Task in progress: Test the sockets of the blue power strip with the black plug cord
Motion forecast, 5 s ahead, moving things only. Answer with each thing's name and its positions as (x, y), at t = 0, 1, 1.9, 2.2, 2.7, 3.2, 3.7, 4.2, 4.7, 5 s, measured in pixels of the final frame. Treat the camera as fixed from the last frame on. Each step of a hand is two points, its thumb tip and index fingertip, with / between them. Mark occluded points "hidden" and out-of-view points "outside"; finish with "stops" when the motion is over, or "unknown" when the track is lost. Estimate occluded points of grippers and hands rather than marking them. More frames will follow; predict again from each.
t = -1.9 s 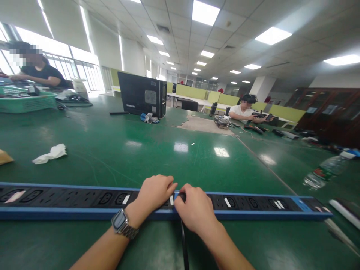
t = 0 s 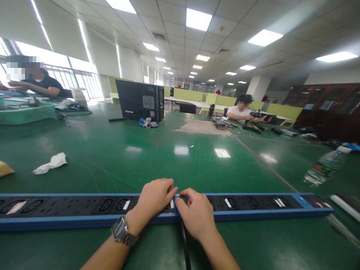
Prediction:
black plug with cord: (184, 200) (224, 190) (254, 180) (257, 204) (276, 203) (270, 202) (270, 204) (269, 202) (288, 172) (234, 186)
left hand: (181, 186)/(175, 191) (184, 186)/(179, 192) (184, 186)/(181, 192) (184, 186)/(180, 192) (184, 186)/(181, 192) (184, 186)/(181, 191) (183, 186)/(181, 192) (190, 193)/(186, 191) (194, 221)/(197, 190) (195, 220)/(198, 183)
right hand: (187, 195)/(185, 197) (227, 181)/(223, 179) (258, 172)/(255, 172) (260, 192)/(260, 194) (276, 194)/(279, 202) (273, 193)/(276, 197) (274, 175)/(277, 182) (267, 183)/(273, 190) (287, 166)/(293, 177) (235, 177)/(235, 173)

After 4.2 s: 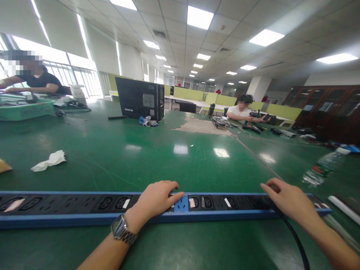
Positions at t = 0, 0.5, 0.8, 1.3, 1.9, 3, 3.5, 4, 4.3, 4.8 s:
black plug with cord: (268, 202) (288, 172) (234, 186) (125, 168) (127, 199) (183, 202) (182, 202) (180, 202) (212, 181) (222, 201)
left hand: (189, 192)/(186, 190) (193, 220)/(197, 189) (195, 219)/(197, 182) (144, 166)/(141, 153) (145, 198)/(150, 188) (187, 205)/(193, 192) (186, 210)/(195, 190) (186, 210)/(191, 197) (190, 219)/(193, 191) (191, 221)/(193, 190)
right hand: (266, 182)/(273, 189) (287, 166)/(292, 177) (235, 176)/(236, 173) (197, 192)/(198, 187) (198, 195)/(200, 192) (207, 188)/(202, 187) (204, 189)/(202, 188) (182, 203)/(183, 191) (213, 183)/(212, 174) (228, 192)/(227, 191)

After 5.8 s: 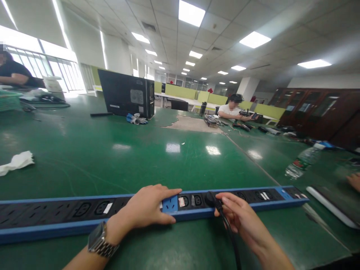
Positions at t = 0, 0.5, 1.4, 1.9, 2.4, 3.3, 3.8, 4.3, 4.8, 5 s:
black plug with cord: (212, 200) (255, 193) (256, 198) (326, 168) (285, 193) (179, 210) (120, 199) (115, 207) stops
left hand: (181, 221)/(189, 188) (181, 219)/(189, 188) (181, 221)/(188, 188) (181, 220)/(189, 188) (181, 219)/(189, 188) (179, 204)/(193, 187) (130, 205)/(134, 189) (125, 207)/(136, 193) (125, 204)/(135, 192) (127, 211)/(135, 195)
right hand: (226, 194)/(221, 193) (266, 194)/(262, 186) (263, 193)/(261, 191) (314, 165)/(315, 165) (290, 191)/(290, 193) (206, 212)/(206, 217) (216, 218)/(220, 198) stops

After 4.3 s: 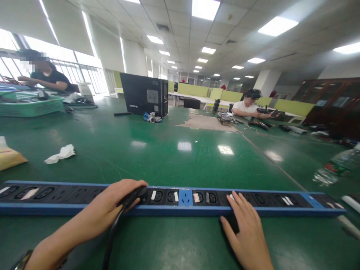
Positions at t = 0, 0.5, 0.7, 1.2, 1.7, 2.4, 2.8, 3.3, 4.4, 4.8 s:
black plug with cord: (138, 194) (138, 192) (138, 194) (179, 193) (187, 195) (234, 188) (229, 196) (224, 199) (272, 197) (272, 198)
left hand: (147, 195)/(155, 184) (146, 192)/(154, 182) (147, 198)/(154, 186) (181, 196)/(185, 183) (190, 200)/(199, 190) (193, 210)/(194, 184) (193, 210)/(194, 184) (192, 208)/(194, 184) (193, 208)/(197, 185) (192, 207)/(197, 185)
right hand: (231, 214)/(234, 195) (232, 213)/(233, 195) (232, 214)/(233, 195) (233, 212)/(233, 194) (234, 210)/(234, 195) (240, 188)/(236, 210) (237, 189)/(241, 213) (235, 192)/(230, 213) (285, 192)/(290, 211) (283, 192)/(291, 214)

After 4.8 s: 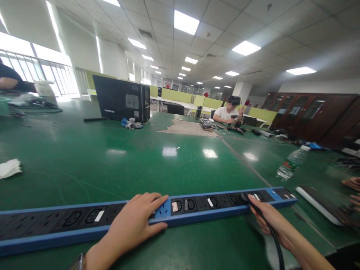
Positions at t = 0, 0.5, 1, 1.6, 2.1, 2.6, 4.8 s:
black plug with cord: (245, 199) (245, 200) (250, 199) (247, 198) (247, 200) (276, 196) hidden
left hand: (170, 220)/(175, 196) (167, 223)/(175, 197) (165, 221)/(176, 201) (165, 219)/(178, 200) (172, 216)/(179, 183) (174, 219)/(178, 190) (171, 220)/(177, 193)
right hand: (253, 192)/(261, 212) (254, 194)/(253, 207) (257, 195)/(253, 209) (257, 196)/(253, 206) (253, 197)/(253, 209) (288, 192)/(291, 208) unknown

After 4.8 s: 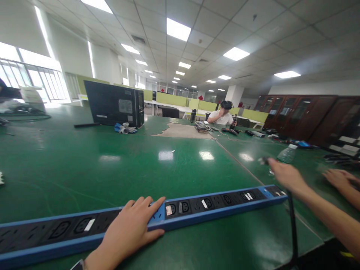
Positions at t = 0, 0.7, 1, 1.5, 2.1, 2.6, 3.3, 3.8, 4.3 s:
black plug with cord: hidden (49, 197) (85, 216) (98, 226) (151, 209) (153, 206) (171, 200) (198, 205) (220, 194)
left hand: (164, 224)/(171, 196) (75, 202)/(68, 180) (104, 213)/(103, 199) (111, 229)/(117, 213) (165, 206)/(166, 197) (165, 205)/(166, 196) (161, 220)/(167, 194) (168, 223)/(168, 194) (168, 223)/(168, 195)

